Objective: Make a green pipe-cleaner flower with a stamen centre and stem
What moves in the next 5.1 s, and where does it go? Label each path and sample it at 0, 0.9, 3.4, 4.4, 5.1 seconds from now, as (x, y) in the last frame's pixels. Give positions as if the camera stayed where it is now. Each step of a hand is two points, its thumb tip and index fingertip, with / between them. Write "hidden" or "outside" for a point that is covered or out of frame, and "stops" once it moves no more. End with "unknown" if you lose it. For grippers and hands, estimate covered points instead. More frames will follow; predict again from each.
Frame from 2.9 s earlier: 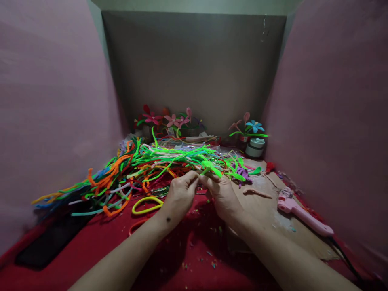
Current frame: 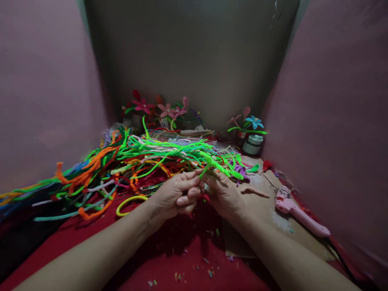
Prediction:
green pipe-cleaner flower: (213, 165) (206, 175) (208, 167) (211, 164) (206, 162)
left hand: (201, 178)/(206, 179) (203, 183)/(204, 189) (223, 190)/(223, 190) (204, 177)/(201, 185) (201, 179)/(203, 182)
right hand: (204, 176)/(203, 180) (202, 186)/(199, 182) unknown

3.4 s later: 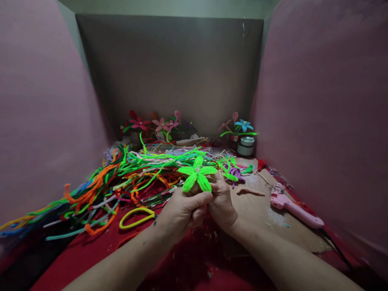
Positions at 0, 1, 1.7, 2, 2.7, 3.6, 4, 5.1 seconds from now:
green pipe-cleaner flower: (197, 173) (201, 170) (197, 169) (201, 171) (199, 169) (206, 172) (203, 172) (189, 190)
left hand: (211, 192)/(213, 193) (196, 182)/(194, 191) (193, 185)/(195, 187) (195, 186)/(197, 190) (195, 182)/(194, 192) (196, 188)/(195, 196) (195, 185)/(198, 189) (187, 190)/(191, 180)

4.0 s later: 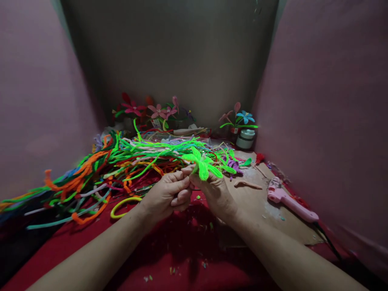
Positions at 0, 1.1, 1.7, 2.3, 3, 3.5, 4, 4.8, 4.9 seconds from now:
green pipe-cleaner flower: (202, 163) (186, 182) (190, 175) (206, 164) (196, 162) (201, 162) stops
left hand: (193, 177)/(195, 181) (184, 182)/(188, 171) (164, 150)/(168, 160) (197, 185)/(195, 178) (192, 174)/(187, 183) (191, 176)/(194, 179) (188, 181)/(192, 186) (191, 174)/(189, 184) (192, 175)/(191, 185)
right hand: (191, 177)/(185, 173) (182, 193)/(175, 185) (187, 186)/(185, 187) (196, 172)/(193, 169) (188, 177)/(183, 177) (191, 176)/(187, 177) (187, 176)/(185, 177) (190, 177)/(186, 171) (191, 177)/(188, 171)

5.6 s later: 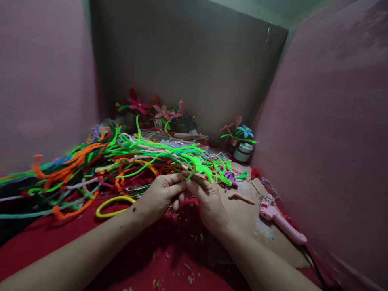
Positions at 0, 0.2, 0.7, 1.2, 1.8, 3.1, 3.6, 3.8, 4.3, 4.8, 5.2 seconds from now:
green pipe-cleaner flower: (199, 167) (199, 171) (199, 172) (200, 172) (195, 166) (204, 171) (202, 168) (201, 168) (204, 174) (199, 167) (201, 169)
left hand: (190, 183)/(190, 190) (189, 185)/(185, 196) (190, 187)/(191, 187) (190, 184)/(189, 190) (188, 181)/(189, 189) (188, 191)/(192, 191) (189, 184)/(189, 189) (188, 185)/(187, 192) (186, 188)/(189, 190) (188, 182)/(183, 190) (190, 185)/(191, 190)
right hand: (187, 183)/(180, 175) (189, 183)/(184, 182) (194, 181)/(189, 183) (192, 181)/(191, 188) (189, 182)/(183, 184) (189, 183)/(187, 180) (188, 183)/(182, 175) stops

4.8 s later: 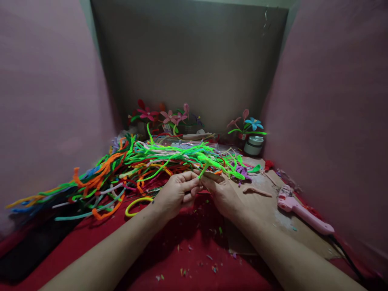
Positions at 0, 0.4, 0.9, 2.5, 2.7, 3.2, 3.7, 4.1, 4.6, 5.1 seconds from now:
green pipe-cleaner flower: (210, 163) (212, 165) (212, 164) (212, 162) (215, 165) (216, 164) (228, 171) (239, 183) (243, 179) (235, 171)
left hand: (202, 179)/(198, 186) (204, 181)/(205, 185) (200, 181)/(200, 189) (202, 178)/(202, 184) (202, 179)/(200, 186) (206, 182)/(206, 187) (216, 195)/(216, 201) (223, 213)/(229, 223) (234, 210)/(229, 215) (220, 201)/(217, 206)
right hand: (202, 178)/(195, 175) (203, 179)/(197, 174) (202, 179)/(199, 177) (205, 178)/(196, 171) (205, 178)/(195, 172) (206, 178)/(202, 179) (212, 185)/(206, 184) (224, 197)/(214, 191) (233, 195)/(224, 195) (231, 182)/(242, 196)

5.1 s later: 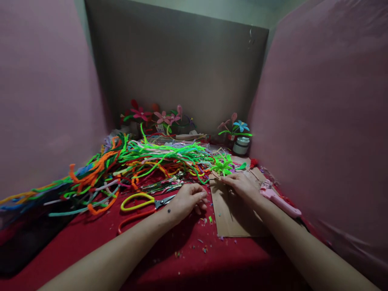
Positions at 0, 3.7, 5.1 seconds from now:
right hand: (219, 177)/(228, 189) (196, 194)/(191, 197) (232, 137)/(230, 143)

